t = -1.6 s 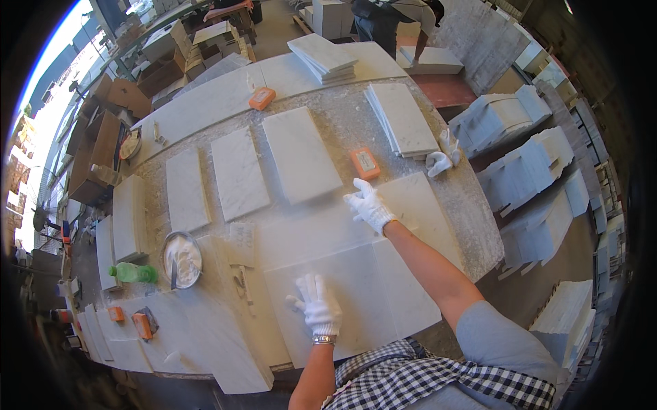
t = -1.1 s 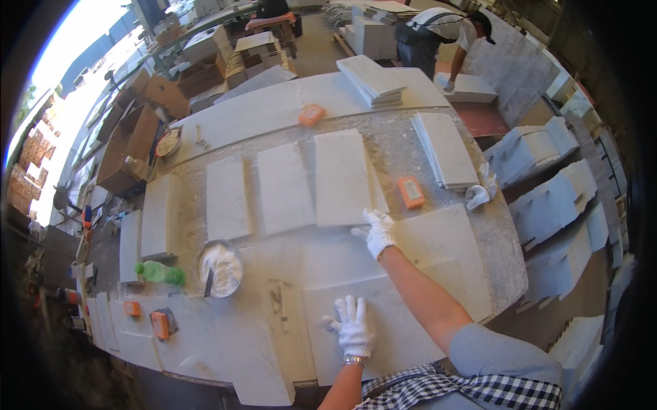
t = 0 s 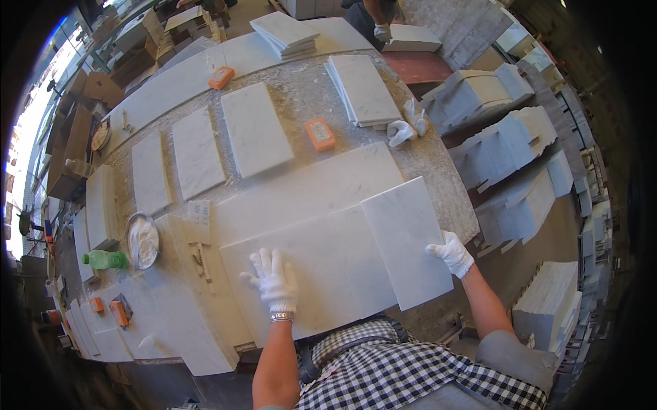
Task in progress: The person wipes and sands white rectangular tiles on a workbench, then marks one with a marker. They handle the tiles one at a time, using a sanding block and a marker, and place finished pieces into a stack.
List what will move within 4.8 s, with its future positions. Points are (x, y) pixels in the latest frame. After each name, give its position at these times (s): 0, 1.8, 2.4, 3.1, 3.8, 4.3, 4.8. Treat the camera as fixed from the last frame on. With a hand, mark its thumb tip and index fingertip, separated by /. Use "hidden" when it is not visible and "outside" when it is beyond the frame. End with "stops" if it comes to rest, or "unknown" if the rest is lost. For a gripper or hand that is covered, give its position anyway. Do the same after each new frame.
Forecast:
white marble tile: (408, 243) (406, 239) (402, 240) (408, 237) (444, 220) (447, 218) hidden
white marble tile: (353, 262) (353, 262) (353, 262) (353, 262) (353, 262) (388, 248) (441, 217)
left hand: (288, 267)/(276, 254) (329, 309)/(357, 311) (335, 307)/(355, 308) (342, 306)/(354, 301) (354, 309)/(361, 302) (344, 338)/(347, 332) (320, 324)/(327, 320)
right hand: (427, 250)/(423, 237) (429, 257)/(433, 254) (435, 253)/(436, 250) (432, 242)/(430, 255) (454, 231)/(461, 222) (407, 254)/(403, 250) (457, 228)/(459, 224)

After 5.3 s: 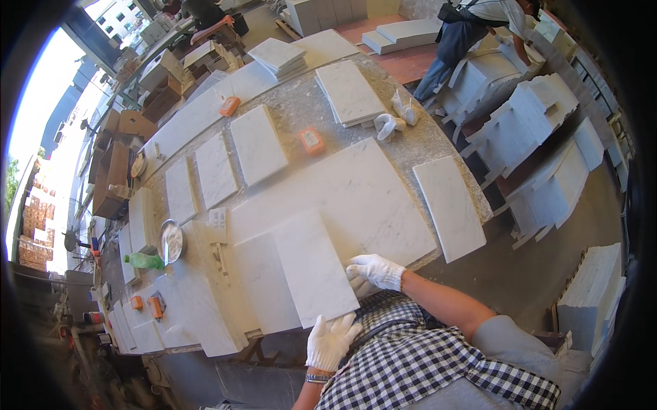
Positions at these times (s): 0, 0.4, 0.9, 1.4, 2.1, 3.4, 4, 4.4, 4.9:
white marble tile: (314, 268) (367, 245) (448, 201) (450, 194) stops
white marble tile: (258, 145) (258, 145) (258, 145) (258, 145) (253, 139) (307, 269) (291, 267) stops
left hand: (319, 318)/(338, 312) (315, 321)/(332, 323) (297, 301)/(312, 302) (266, 217)/(278, 213) (265, 165)/(275, 167) (331, 323)/(292, 300) (334, 331)/(303, 307) (337, 329)/(310, 309) (330, 323)/(307, 306)
right hand: (347, 273)/(343, 269) (391, 246)/(384, 239) (465, 204)/(464, 203) (335, 185)/(336, 183) (288, 149)/(283, 156) (327, 258)/(353, 256) (290, 183)/(299, 159) (294, 171)/(303, 147) (283, 151)/(291, 151)

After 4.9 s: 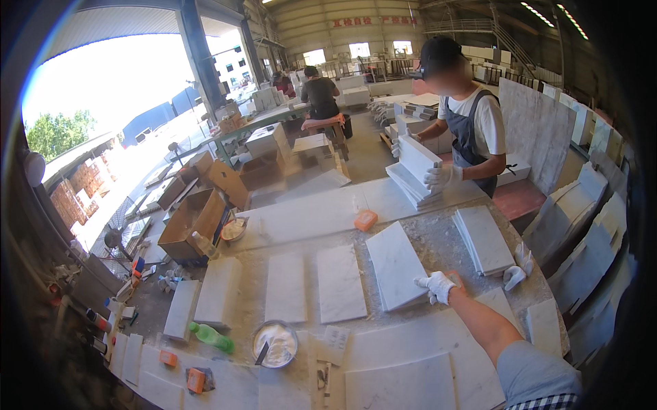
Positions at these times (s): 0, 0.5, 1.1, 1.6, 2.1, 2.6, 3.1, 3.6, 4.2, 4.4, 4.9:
white marble tile: (396, 265) (458, 288) (487, 378) (475, 385) (474, 386) (460, 392) stops
white marble tile: hidden (396, 270) (396, 270) (396, 270) (396, 270) (396, 270) (396, 270) (398, 268) (470, 281) (508, 331) (499, 369)
right hand: (414, 284)/(418, 286) (487, 322)/(463, 320) (496, 389)/(493, 384) (485, 401)/(503, 400) (487, 360)/(500, 352) (470, 379)/(484, 366) (410, 310)/(420, 285) (416, 296)/(421, 281) (499, 306)/(482, 297) (526, 334)/(520, 329) (510, 374)/(507, 369)

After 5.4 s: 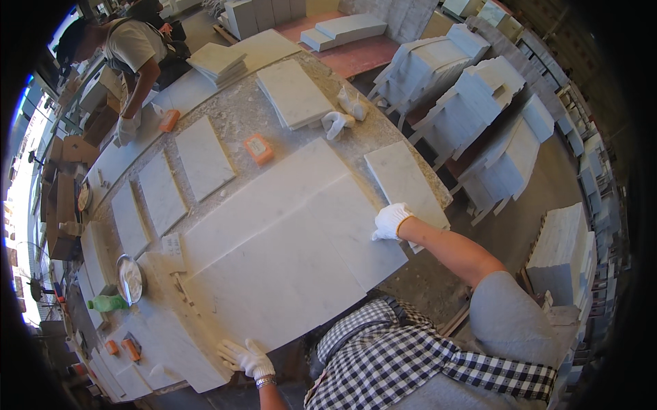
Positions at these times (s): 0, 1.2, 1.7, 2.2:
left hand: (248, 340)/(223, 343) (246, 340)/(222, 343) (295, 330)/(327, 327) (326, 314)/(338, 314)
right hand: (371, 240)/(385, 228) (318, 277)/(307, 247) (383, 262)/(392, 240) (379, 247)/(384, 240)

